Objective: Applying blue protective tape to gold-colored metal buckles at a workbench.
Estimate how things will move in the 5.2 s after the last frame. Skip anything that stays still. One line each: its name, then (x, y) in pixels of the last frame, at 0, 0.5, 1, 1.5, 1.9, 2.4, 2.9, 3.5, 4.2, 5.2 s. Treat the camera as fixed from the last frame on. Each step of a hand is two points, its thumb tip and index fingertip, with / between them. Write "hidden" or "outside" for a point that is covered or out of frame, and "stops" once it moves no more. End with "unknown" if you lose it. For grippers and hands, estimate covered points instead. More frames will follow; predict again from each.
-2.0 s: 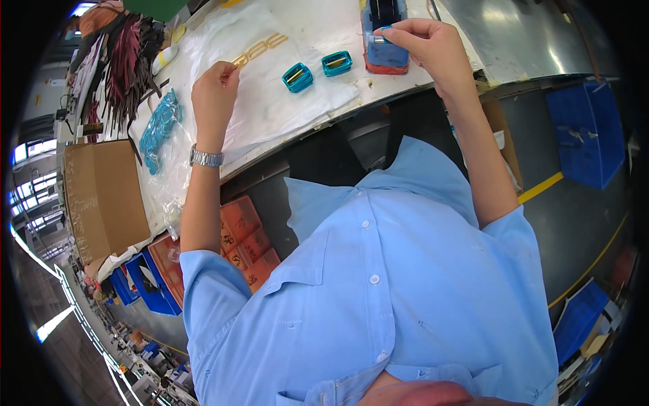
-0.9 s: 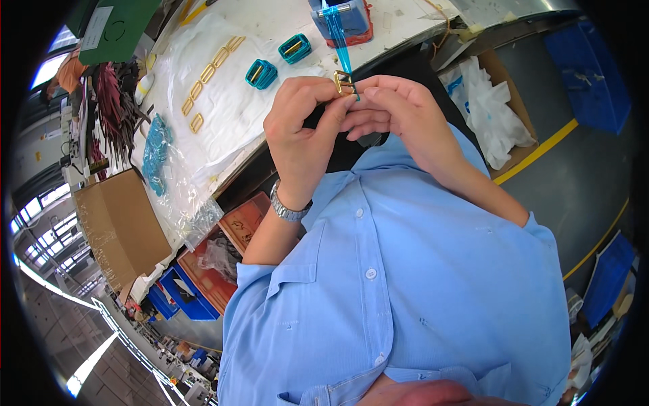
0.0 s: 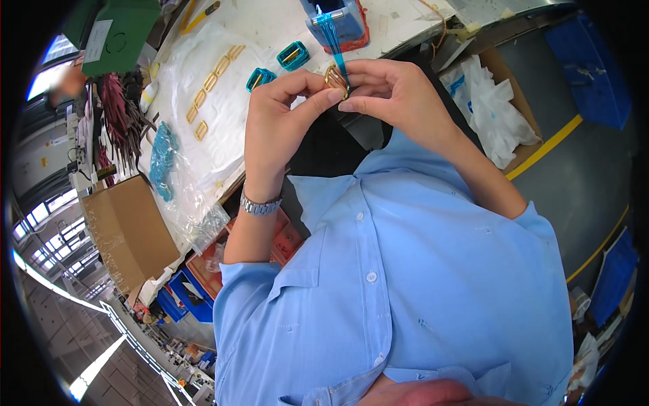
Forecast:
gold metal buckle: (337, 81) (338, 72) (335, 60) (332, 61) (331, 51) (330, 39) (329, 40) (346, 113) (270, 95) (260, 76)
left hand: (336, 94)/(331, 93) (334, 74)/(334, 82) (322, 54)/(324, 68) (338, 79)/(332, 66) (335, 63)/(334, 58) (329, 46)/(328, 44) (327, 40)/(330, 47) (338, 101)/(341, 120) (282, 103)/(267, 86) (274, 87)/(256, 61)
right hand: (346, 101)/(337, 74) (339, 92)/(334, 63) (330, 75)/(332, 57) (330, 59)/(326, 62) (331, 44)/(327, 58) (332, 27)/(321, 48) (335, 49)/(317, 49) (356, 96)/(349, 109) (308, 98)/(302, 104) (333, 105)/(321, 107)

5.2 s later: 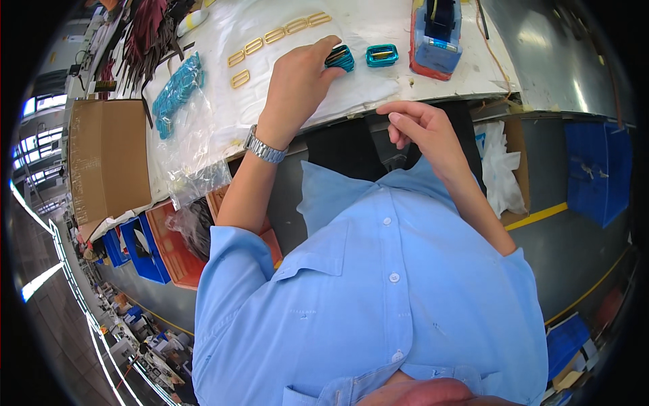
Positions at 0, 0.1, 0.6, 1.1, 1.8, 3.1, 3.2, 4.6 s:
gold metal buckle: (240, 79) (240, 79) (240, 79) (242, 78) (250, 37) (420, 113) (420, 114) (422, 93)
left hand: (340, 72)/(337, 40) (342, 72)/(339, 39) (342, 68)/(336, 44) (238, 84)/(234, 83) (245, 45)/(249, 47) (409, 127)/(410, 121) (408, 128)/(409, 121) (416, 94)/(411, 95)
right hand: (392, 116)/(377, 112) (392, 118)/(377, 114) (393, 122)/(378, 117) (487, 71)/(475, 56) (441, 33)/(451, 37) (440, 127)/(417, 114) (441, 126)/(417, 113) (423, 112)/(423, 77)

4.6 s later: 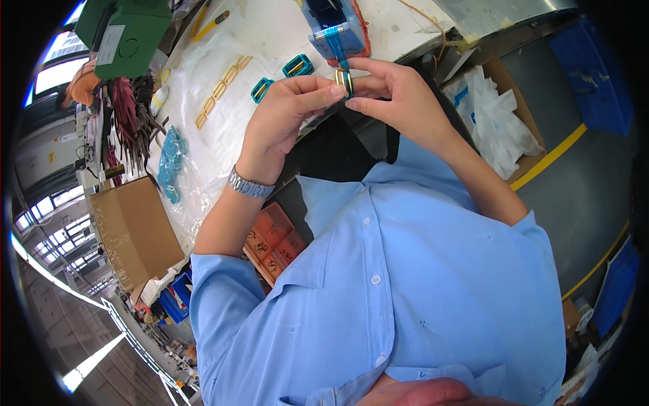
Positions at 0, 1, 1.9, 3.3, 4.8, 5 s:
gold metal buckle: (345, 83) (338, 69) (338, 63) (352, 72) (293, 65) (297, 64)
left hand: (338, 88)/(340, 89) (328, 50)/(332, 73) (344, 76)/(341, 74) (348, 72)/(351, 76) (296, 72)/(292, 52) (300, 74)/(297, 51)
right hand: (353, 101)/(343, 67) (337, 83)/(340, 64) (342, 63)/(337, 69) (356, 89)/(353, 73) (355, 86)/(345, 82) (358, 89)/(349, 85)

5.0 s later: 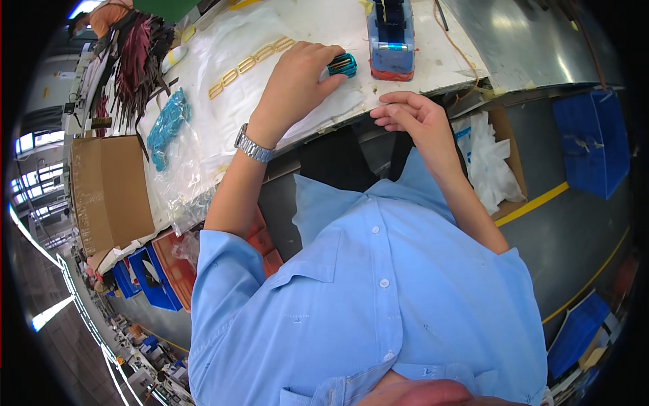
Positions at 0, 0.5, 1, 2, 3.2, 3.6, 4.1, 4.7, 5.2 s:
gold metal buckle: (284, 44) (284, 44) (282, 44) (271, 44) (383, 116) (386, 108) (390, 103) (389, 101) (384, 96)
left hand: (338, 75)/(342, 53) (344, 75)/(346, 44) (277, 44)/(274, 43) (264, 45)/(270, 45) (378, 125)/(374, 122) (381, 114)/(376, 114) (386, 101)/(380, 104) (378, 90)/(382, 92) (373, 80)/(375, 89)
right hand: (390, 106)/(379, 99) (392, 109)/(380, 104) (437, 45)/(428, 39) (396, 98)/(388, 103) (384, 131)/(381, 105) (383, 128)/(381, 107) (388, 116)/(380, 111) (403, 117)/(378, 112) (382, 114)/(389, 84)

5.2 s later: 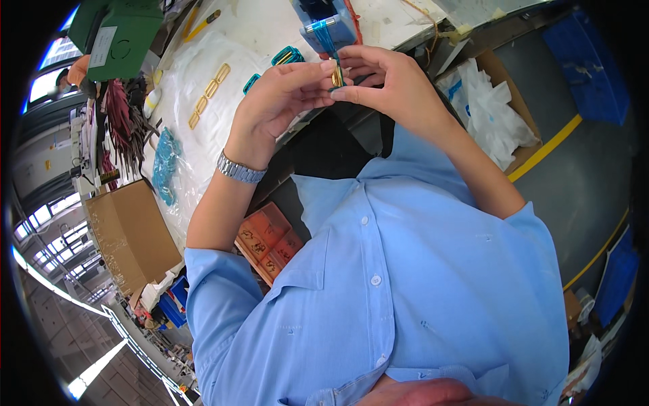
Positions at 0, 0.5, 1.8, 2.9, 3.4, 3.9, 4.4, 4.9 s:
gold metal buckle: (337, 75) (333, 66) (336, 64) (325, 48) (331, 47) (351, 75) (340, 117) (306, 111)
left hand: (321, 63)/(331, 70) (324, 54)/(332, 67) (330, 53)/(335, 63) (317, 67)/(315, 60) (324, 43)/(328, 54) (345, 70)/(347, 87) (324, 110)/(334, 122) (307, 122)/(291, 104)
right hand: (339, 94)/(342, 61) (332, 82)/(325, 54) (344, 71)/(334, 84) (323, 65)/(325, 45) (328, 60)/(326, 44) (349, 89)/(349, 62) (339, 104)/(336, 109) (307, 97)/(307, 101)

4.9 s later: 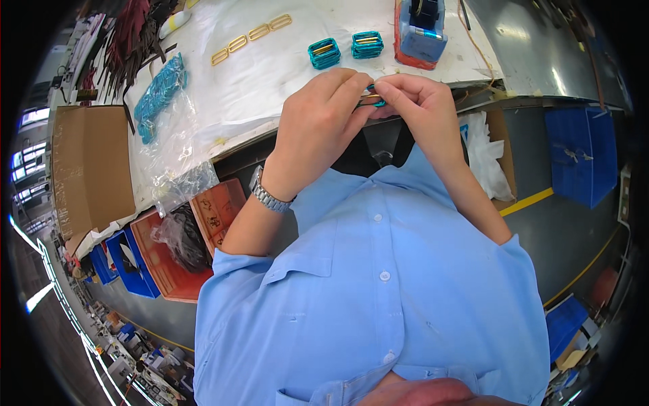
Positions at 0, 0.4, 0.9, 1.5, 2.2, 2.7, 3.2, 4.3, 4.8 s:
gold metal buckle: (371, 97) (321, 49) stops
gold metal buckle: (280, 22) (280, 22) (280, 22) (284, 23) outside (382, 32) (405, 87) (412, 89) (405, 77)
left hand: (368, 107)/(366, 84) (321, 56)/(316, 38) (311, 46)/(304, 31) (280, 27)/(278, 22) outside (383, 50)/(382, 46) (405, 104)/(404, 94) (404, 105)/(405, 96) (402, 96)/(396, 91)
right hand: (381, 85)/(371, 89) (371, 85)/(354, 79) (387, 105)/(369, 98) (485, 383)/(493, 340) (421, 31)/(419, 31) (433, 56)/(424, 57) (420, 102)/(405, 96) (420, 102)/(409, 101) (413, 106)/(400, 91)

